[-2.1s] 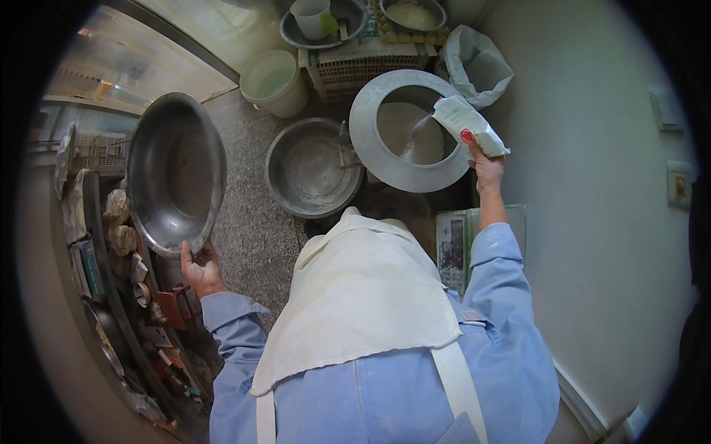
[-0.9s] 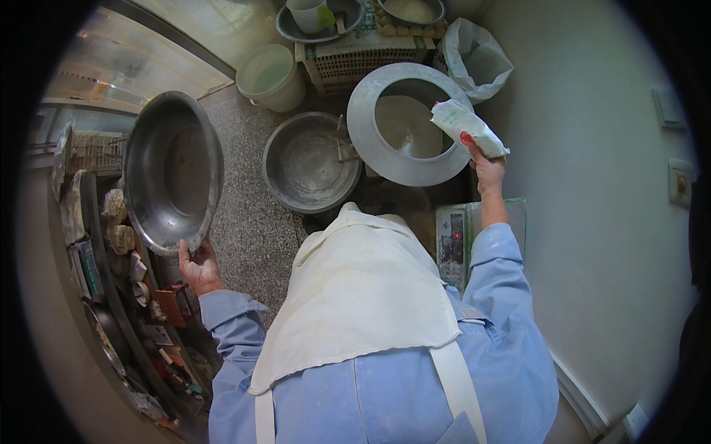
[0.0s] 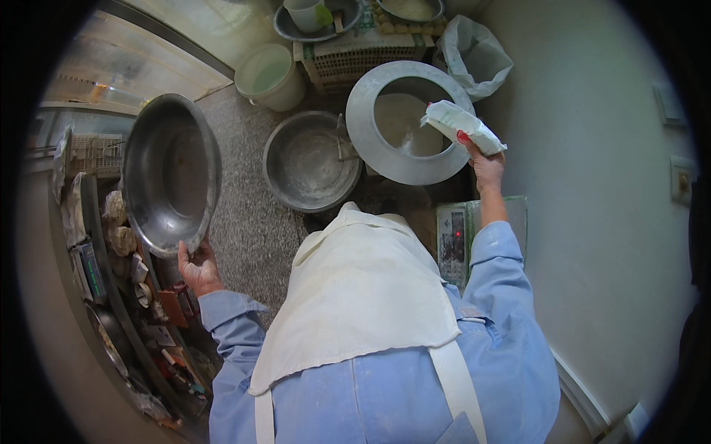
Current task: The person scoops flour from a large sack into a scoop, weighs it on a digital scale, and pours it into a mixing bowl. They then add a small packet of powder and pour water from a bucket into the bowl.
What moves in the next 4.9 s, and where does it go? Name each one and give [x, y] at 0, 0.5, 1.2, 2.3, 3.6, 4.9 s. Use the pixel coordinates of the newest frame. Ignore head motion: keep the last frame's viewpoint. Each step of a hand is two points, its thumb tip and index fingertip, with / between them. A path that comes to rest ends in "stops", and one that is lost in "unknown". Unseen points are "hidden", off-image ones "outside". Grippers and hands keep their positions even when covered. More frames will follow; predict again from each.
large stainless steel basin: [172, 175] [171, 173] [172, 170] [171, 165] [205, 111] [264, 73]
white powder packet with red logo: [463, 127] [467, 127] [467, 127] [463, 122] [525, 232] [486, 385]
left hand: [181, 242]/[185, 230] [180, 240]/[185, 229] [179, 238]/[183, 227] [176, 232]/[180, 223] [201, 170]/[202, 166] [227, 137]/[234, 127]
right hand: [468, 140]/[479, 135] [469, 141]/[480, 136] [469, 144]/[480, 138] [464, 136]/[475, 132] [515, 245]/[519, 227] [478, 388]/[484, 378]

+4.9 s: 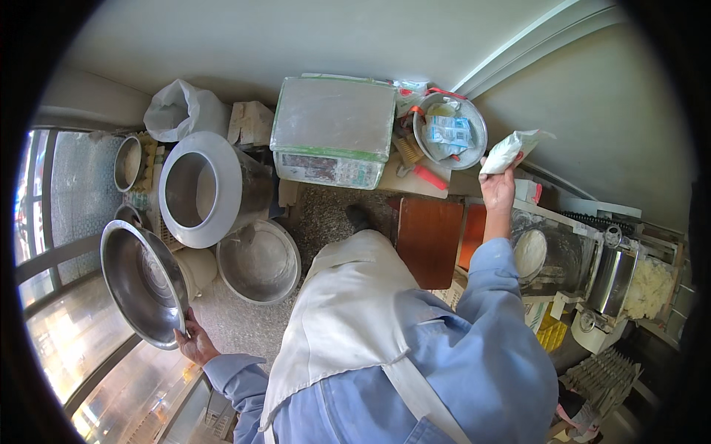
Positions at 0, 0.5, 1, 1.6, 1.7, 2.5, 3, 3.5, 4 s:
large stainless steel basin: [146, 284] [141, 273] [159, 301] [193, 355] [198, 357] [193, 372] [185, 378] [181, 366] [184, 363]
white powder packet with red logo: [510, 151] [444, 121] [439, 114] [434, 104] [434, 104] [434, 104] [434, 104] [434, 104] hidden
plastic measuring jug with green handle: [125, 238] [125, 238] [125, 238] [125, 238] [125, 238] [125, 238] [125, 238] [125, 238] [132, 218]
left hand: [177, 323]/[177, 315] [174, 323]/[177, 313] [197, 345]/[197, 338] [230, 382]/[229, 379] [233, 384]/[233, 381] [226, 396]/[229, 390] [209, 401]/[214, 391] [198, 390]/[201, 385] [199, 387]/[201, 383]
right hand: [511, 163]/[500, 151] [456, 134]/[446, 129] [443, 130]/[446, 131] [297, 174]/[297, 169] [266, 208]/[265, 201] [201, 347]/[198, 346] [189, 360]/[186, 359] [140, 221]/[141, 206] [139, 199]/[147, 193]

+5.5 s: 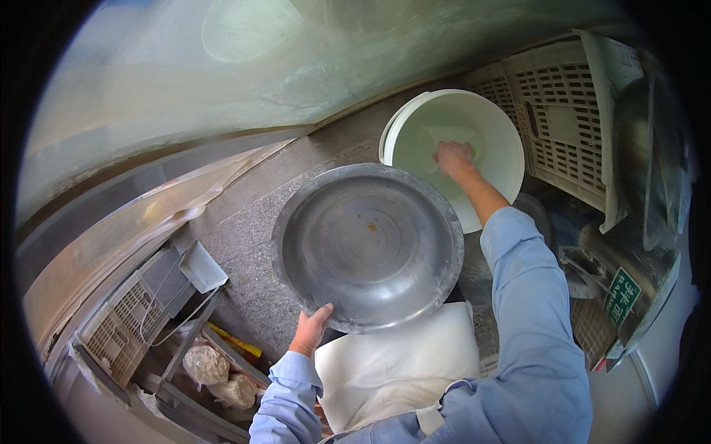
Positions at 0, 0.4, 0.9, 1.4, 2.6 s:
large stainless steel basin: [368, 246] [369, 247] [371, 241] [377, 229] [387, 220]
plastic measuring jug with green handle: [429, 152] [417, 154] [444, 149] [514, 180] [456, 244]
left hand: [329, 307]/[328, 294] [329, 308]/[330, 298] [330, 301]/[330, 289] [334, 289]/[333, 277] [352, 279]/[352, 262]
right hand: [438, 157]/[443, 156] [427, 153]/[434, 153] [481, 150]/[477, 159] [570, 175]/[562, 189] [497, 236]/[516, 229]

